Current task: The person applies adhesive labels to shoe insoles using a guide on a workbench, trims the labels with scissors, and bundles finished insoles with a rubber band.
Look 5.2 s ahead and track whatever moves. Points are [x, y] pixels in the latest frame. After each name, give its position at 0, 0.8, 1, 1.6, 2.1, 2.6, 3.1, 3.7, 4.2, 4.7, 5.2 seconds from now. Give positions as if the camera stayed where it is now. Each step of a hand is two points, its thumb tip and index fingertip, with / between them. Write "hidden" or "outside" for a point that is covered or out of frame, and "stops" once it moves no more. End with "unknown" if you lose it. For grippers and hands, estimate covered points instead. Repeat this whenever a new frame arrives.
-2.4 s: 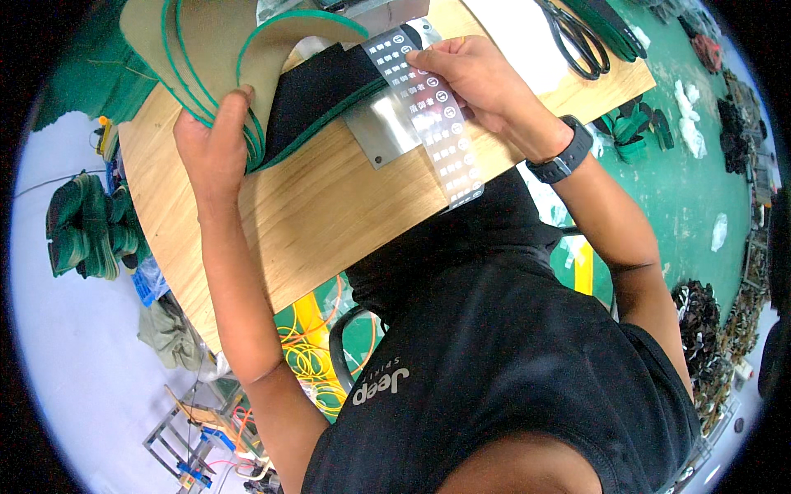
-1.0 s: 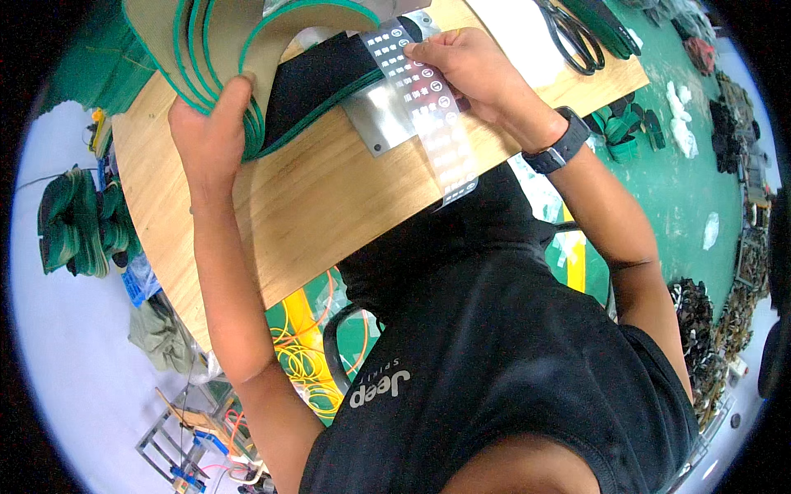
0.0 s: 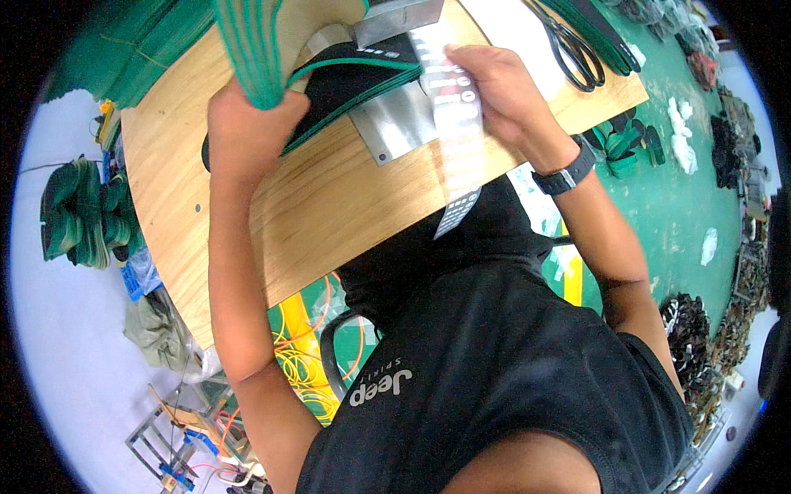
stack of black and green insoles: [290, 68] [279, 76] [307, 66] [286, 69] [253, 85] [257, 89] [308, 75] [247, 85] [244, 91] [265, 83] [296, 82]
clear strip of white labels: [455, 123] [438, 139] [439, 137] [450, 129] [427, 134] [435, 145] [446, 133] [431, 133] [437, 148] [438, 150] [451, 138]
left hand: [295, 94]/[277, 89] [280, 91]/[263, 81] [322, 110]/[293, 55] [284, 101]/[271, 96] [238, 98]/[219, 82] [248, 102]/[221, 90] [312, 117]/[274, 50] [233, 93]/[221, 80] [240, 101]/[220, 91] [257, 106]/[240, 96] [311, 124]/[280, 85]
right hand: [445, 51]/[438, 71] [411, 65]/[415, 87] [422, 67]/[422, 91] [443, 66]/[440, 88] [411, 70]/[422, 94] [412, 73]/[424, 97] [442, 66]/[441, 89] [408, 70]/[421, 94] [409, 72]/[421, 95] [416, 71]/[427, 98] [453, 65]/[453, 88]

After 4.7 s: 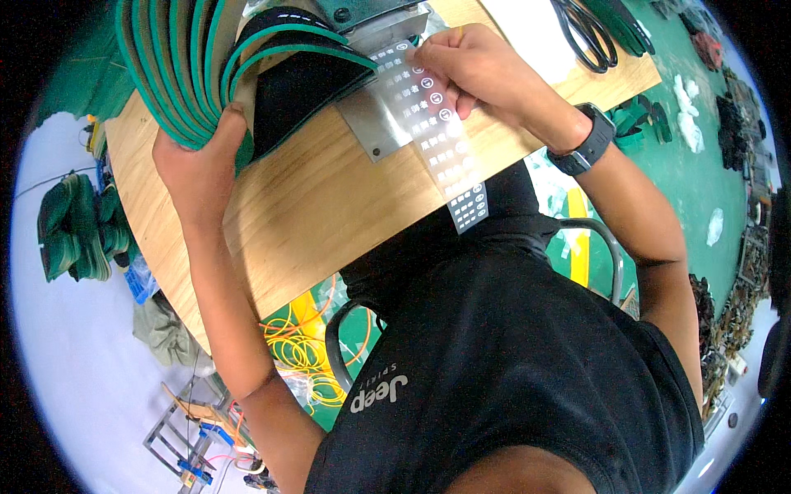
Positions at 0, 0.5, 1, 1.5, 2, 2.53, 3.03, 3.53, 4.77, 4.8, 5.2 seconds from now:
stack of black and green insoles: [241, 80] [275, 75] [228, 84] [208, 102] [216, 95] [232, 88] [256, 99] [196, 118] [198, 274] [199, 272] [221, 250]
clear strip of white labels: [438, 132] [459, 121] [427, 131] [426, 125] [434, 131] [431, 127] [459, 70] [485, 19] stops
stack of black and green insoles: [624, 25] [624, 25] [624, 25] [624, 25] [624, 25] [624, 25] outside outside outside [146, 454] [151, 323]
yellow rubber band: hidden hidden hidden hidden hidden hidden hidden hidden [165, 146] [165, 146] [207, 141]
left hand: [234, 107]/[216, 98] [296, 119]/[258, 80] [222, 114]/[198, 98] [200, 113]/[175, 98] [212, 115]/[181, 100] [237, 116]/[212, 105] [224, 156]/[202, 100] [201, 170]/[155, 139] [169, 284]/[118, 277] [164, 301]/[115, 293] [243, 294]/[128, 274]
right hand: [408, 53]/[422, 82] [451, 45]/[451, 69] [409, 46]/[419, 73] [399, 52]/[415, 81] [404, 59]/[419, 86] [407, 58]/[417, 82] outside outside [194, 295]/[174, 214] [201, 294]/[167, 191] [258, 216]/[168, 164]

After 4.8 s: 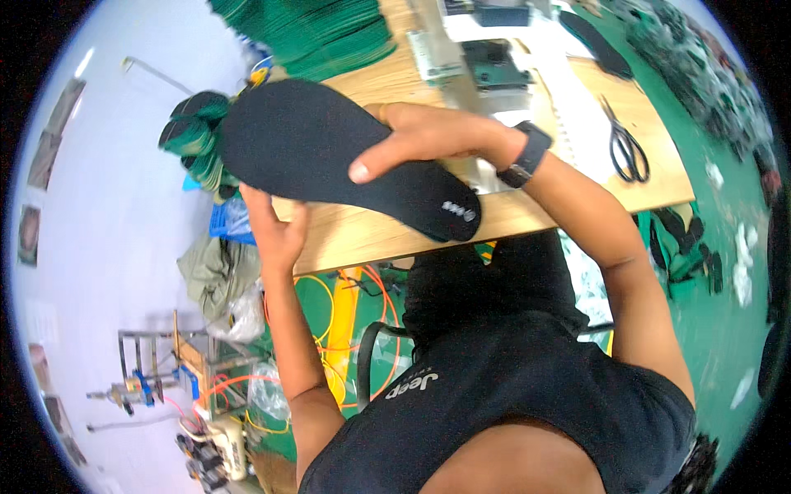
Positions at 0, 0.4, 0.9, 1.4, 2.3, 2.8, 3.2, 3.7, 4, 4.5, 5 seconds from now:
stack of black and green insoles: [334, 198] [366, 201] [370, 207] [369, 268] [421, 381] [530, 322] [585, 198] [578, 200] [596, 210] [573, 183] [603, 176]
stack of black and green insoles: [340, 154] [346, 171] [359, 177] [348, 223] [396, 322] [524, 245] [618, 151] [618, 145] [648, 156] hidden hidden
yellow rubber band: [384, 112] [387, 133] [354, 153] [366, 172] [482, 242] [540, 180] [643, 214] [631, 221] [629, 224] [623, 219] [620, 234]
left hand: [293, 201]/[268, 167] [346, 238]/[277, 171] [355, 227]/[306, 164] [271, 174]/[283, 157] [472, 236]/[486, 217] [439, 147]/[450, 150] [563, 228]/[564, 219] [571, 289]/[578, 271] [569, 285]/[569, 270] [592, 264]/[570, 170] [608, 206]/[596, 129]
right hand: [363, 182]/[355, 139] [389, 195]/[357, 130] [371, 214]/[335, 157] [394, 256]/[349, 196] [525, 373]/[420, 280] [581, 318]/[567, 192] [614, 242]/[655, 156] [617, 235]/[666, 164] [642, 226]/[674, 163] [676, 200]/[685, 163] [646, 248]/[654, 182]

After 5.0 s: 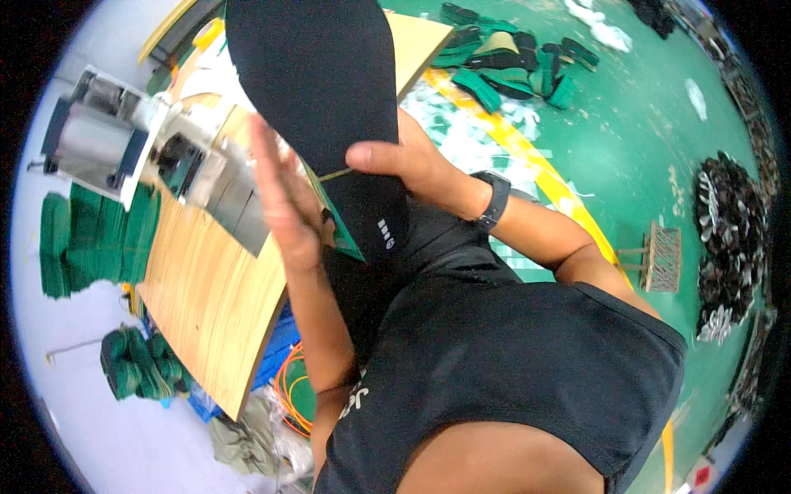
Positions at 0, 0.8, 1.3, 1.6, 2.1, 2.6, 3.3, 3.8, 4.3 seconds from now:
stack of black and green insoles: [331, 123] [543, 145] [532, 179] [594, 111] [575, 133] stops
stack of black and green insoles: hidden [543, 157] [532, 185] [591, 102] [571, 131] stops
left hand: [275, 187]/[250, 125] [434, 449]/[620, 427] [636, 392]/[622, 368] [607, 427]/[605, 402] [244, 308]/[252, 306] [134, 379]/[143, 391] [118, 376]/[133, 380] [126, 381]/[151, 391] [121, 383]/[132, 389]
right hand: [346, 164]/[342, 84] [545, 124]/[535, 131] [532, 161]/[527, 169] [616, 91]/[626, 105] [419, 95]/[416, 67] [280, 299]/[266, 294] [288, 302]/[278, 300] [288, 303]/[277, 300] [275, 300]/[273, 299]

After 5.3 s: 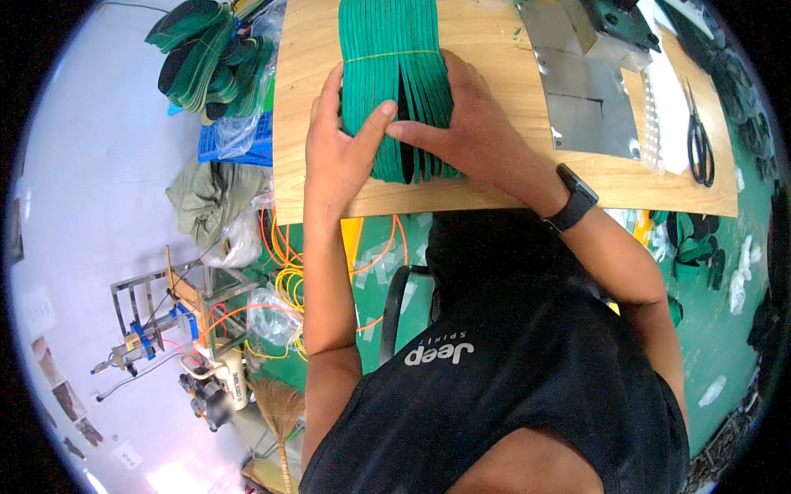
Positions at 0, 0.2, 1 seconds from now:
banded bundle of green insoles: [393, 86] [394, 86] [406, 69]
left hand: [391, 107]/[343, 69] [388, 107]/[346, 68] [381, 94]/[324, 27]
right hand: [399, 129]/[445, 54] [400, 134]/[444, 53] [441, 96]/[455, 49]

